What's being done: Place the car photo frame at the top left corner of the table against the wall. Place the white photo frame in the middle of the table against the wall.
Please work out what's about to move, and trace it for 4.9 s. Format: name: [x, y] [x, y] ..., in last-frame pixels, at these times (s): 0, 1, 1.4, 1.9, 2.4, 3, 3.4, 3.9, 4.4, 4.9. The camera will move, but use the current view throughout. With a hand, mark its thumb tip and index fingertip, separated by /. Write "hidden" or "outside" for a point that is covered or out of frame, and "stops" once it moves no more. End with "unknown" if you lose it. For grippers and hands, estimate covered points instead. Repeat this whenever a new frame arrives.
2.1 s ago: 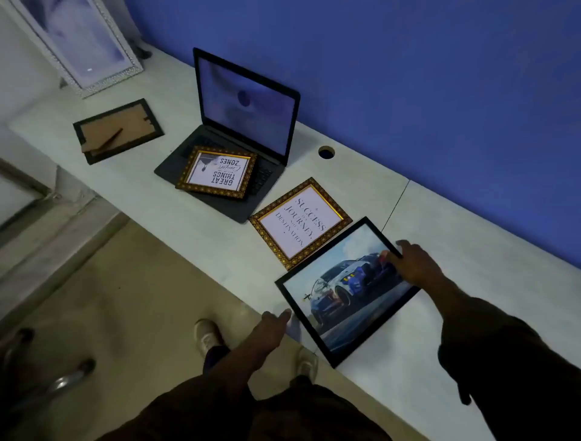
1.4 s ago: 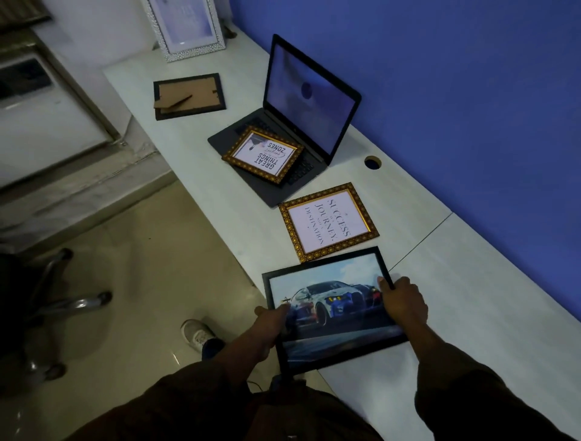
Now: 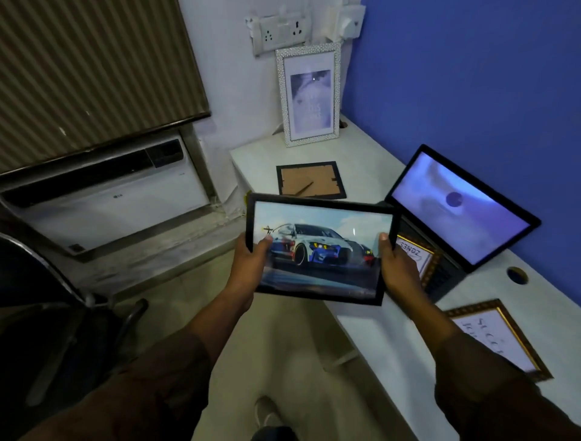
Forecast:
black car photo frame: [320, 249] [350, 89] [384, 85] [400, 118] [405, 123] stops
left hand: [270, 235]/[261, 230] [311, 73]/[306, 70] [355, 69]/[352, 70] [378, 105]/[376, 106] [382, 111]/[380, 109] [362, 116]/[353, 113] [315, 111]/[305, 110] [277, 101]/[268, 102] [282, 105]/[283, 102] [279, 98]/[283, 95]
right hand: [384, 231]/[381, 239] [401, 81]/[408, 98] [423, 86]/[436, 97] [422, 118]/[427, 128] [427, 126]/[431, 135] [425, 114]/[450, 118] [374, 109]/[389, 108] [334, 94]/[345, 95] [341, 83]/[344, 82] [341, 88]/[338, 92]

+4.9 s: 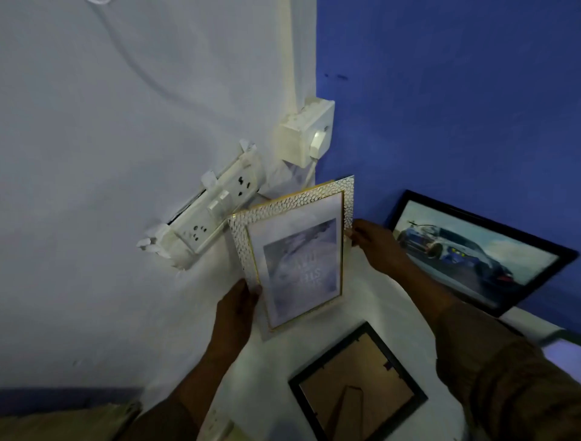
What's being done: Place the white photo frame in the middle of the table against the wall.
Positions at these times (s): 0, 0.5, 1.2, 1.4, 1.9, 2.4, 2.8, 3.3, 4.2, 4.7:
white patterned 'Small Steps' photo frame: [298, 257] [435, 383] outside outside outside hidden outside outside outside outside
left hand: [257, 293]/[263, 289] [350, 329]/[340, 359] outside outside outside outside outside outside outside outside
right hand: [350, 233]/[346, 237] outside unknown

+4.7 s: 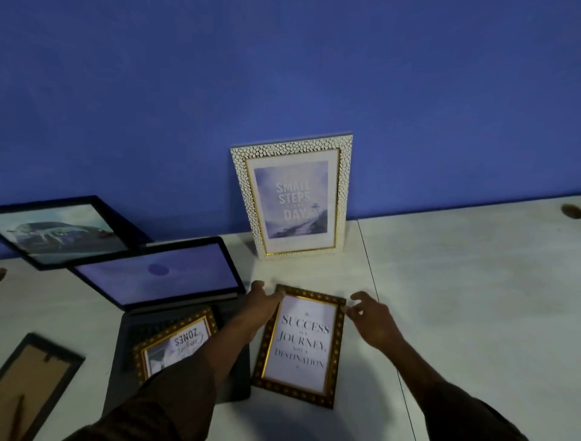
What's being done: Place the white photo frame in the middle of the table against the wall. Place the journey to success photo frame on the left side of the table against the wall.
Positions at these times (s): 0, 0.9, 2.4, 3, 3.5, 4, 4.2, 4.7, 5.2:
gold 'Success is a Journey' photo frame: [301, 344] [303, 356] outside outside outside outside stops
dark brown 'Stay Focused' photo frame: [29, 389] [29, 389] [29, 389] [29, 389] [29, 389] [29, 389] [29, 389] [29, 389] [7, 415]
left hand: [283, 290]/[263, 284] [264, 356]/[269, 361] outside outside outside outside outside outside outside
right hand: [342, 307]/[349, 301] [343, 349]/[340, 366] outside outside outside outside outside [21, 358]/[45, 331] [15, 375]/[29, 379]

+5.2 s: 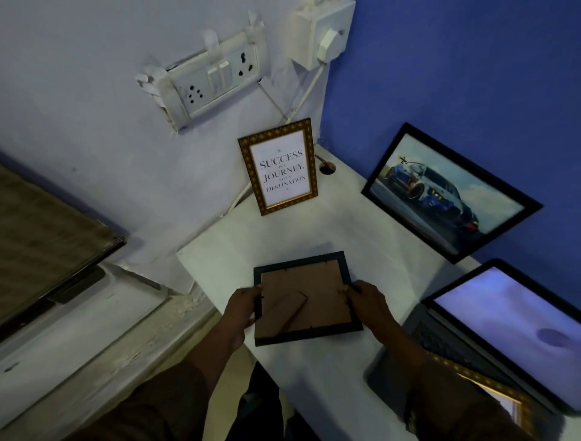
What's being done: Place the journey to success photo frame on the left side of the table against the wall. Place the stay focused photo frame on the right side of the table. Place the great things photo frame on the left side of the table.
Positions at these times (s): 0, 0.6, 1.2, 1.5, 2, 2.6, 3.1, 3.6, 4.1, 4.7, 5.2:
dark brown 'Stay Focused' photo frame: [305, 298] [329, 243] [374, 250] [358, 295] [444, 423] outside outside outside outside outside outside
left hand: [262, 288]/[267, 296] [306, 282]/[294, 258] [327, 288]/[331, 270] [296, 305]/[307, 297] [368, 406]/[384, 416] outside outside outside outside outside outside
right hand: [344, 286]/[344, 295] [371, 231]/[367, 241] [448, 237]/[426, 248] [455, 314]/[437, 319] outside outside outside outside outside outside outside

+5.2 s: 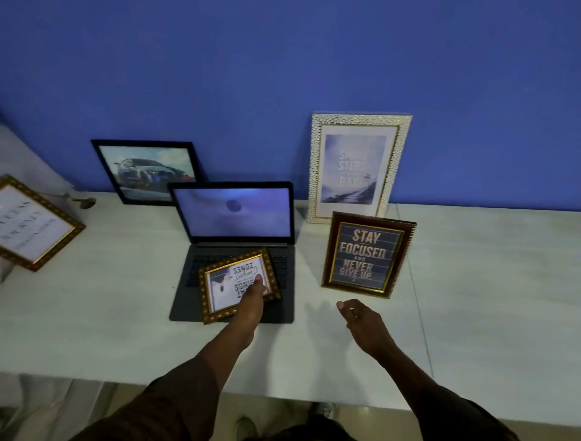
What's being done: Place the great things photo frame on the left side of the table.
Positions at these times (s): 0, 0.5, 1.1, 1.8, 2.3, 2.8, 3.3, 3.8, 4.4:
gold 'Great Things' photo frame: [239, 285] [239, 285] [238, 286] [214, 264] [136, 312] [43, 304] [64, 271] [98, 267] [113, 247]
left hand: [260, 276]/[263, 281] [170, 312]/[179, 316] [190, 295]/[203, 300] [175, 273]/[175, 269] [61, 273]/[74, 281] outside outside outside/[48, 252] [37, 227]/[76, 232]
right hand: [340, 301]/[341, 308] [251, 316]/[258, 327] [268, 281]/[276, 285] [235, 251]/[235, 258] [73, 258]/[76, 272] [1, 268]/[14, 274] [56, 223]/[47, 242] [89, 212]/[83, 232] [105, 192]/[96, 212]

